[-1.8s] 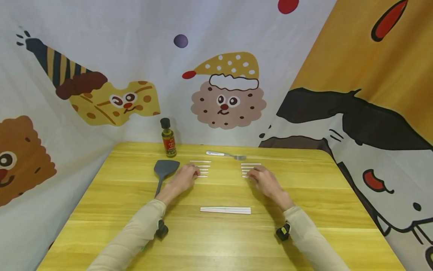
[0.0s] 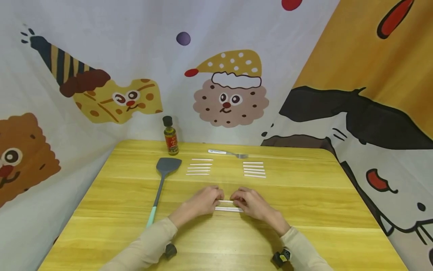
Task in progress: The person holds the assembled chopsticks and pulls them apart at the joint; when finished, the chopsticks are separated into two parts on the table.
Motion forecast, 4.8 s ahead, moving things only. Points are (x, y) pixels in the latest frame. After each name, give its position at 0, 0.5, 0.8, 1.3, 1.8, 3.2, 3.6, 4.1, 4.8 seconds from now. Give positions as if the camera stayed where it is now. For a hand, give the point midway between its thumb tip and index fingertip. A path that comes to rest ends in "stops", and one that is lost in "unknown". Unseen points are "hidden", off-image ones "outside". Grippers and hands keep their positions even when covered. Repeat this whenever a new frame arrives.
white chopstick tip half: (218, 201) (219, 201) (218, 200) (217, 196) (173, 179) (195, 178) (197, 178) stops
white chopstick handle half: (237, 202) (236, 199) (235, 198) (234, 196) (283, 180) (253, 179) stops
left hand: (222, 203) (222, 203) (220, 203) (219, 197) (174, 181) (194, 178) (198, 179) (200, 179) (212, 186)
right hand: (233, 203) (233, 201) (232, 199) (233, 197) (281, 180) (251, 179) (251, 179) (250, 181) (233, 208)

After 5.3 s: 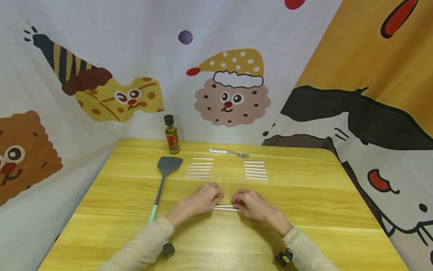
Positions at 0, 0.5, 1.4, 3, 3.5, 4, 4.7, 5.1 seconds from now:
white chopstick tip half: (217, 206) (219, 202) (218, 196) (167, 179) (175, 180) (184, 180) (192, 179) (194, 180)
white chopstick handle half: (237, 206) (238, 202) (236, 197) (274, 188) (265, 189) (263, 187) (261, 184) (258, 183)
left hand: (223, 201) (222, 202) (221, 198) (168, 182) (174, 181) (183, 182) (192, 180) (194, 181)
right hand: (234, 206) (234, 202) (233, 197) (274, 189) (265, 189) (264, 187) (261, 184) (258, 183)

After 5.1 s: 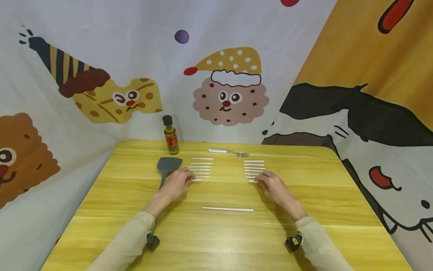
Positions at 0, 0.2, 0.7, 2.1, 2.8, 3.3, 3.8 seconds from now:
left hand: (194, 181) (194, 181) (196, 182) (203, 181) (218, 200) (220, 205) (221, 204)
right hand: (257, 182) (256, 181) (255, 181) (251, 183) (231, 208) (235, 202) (235, 198)

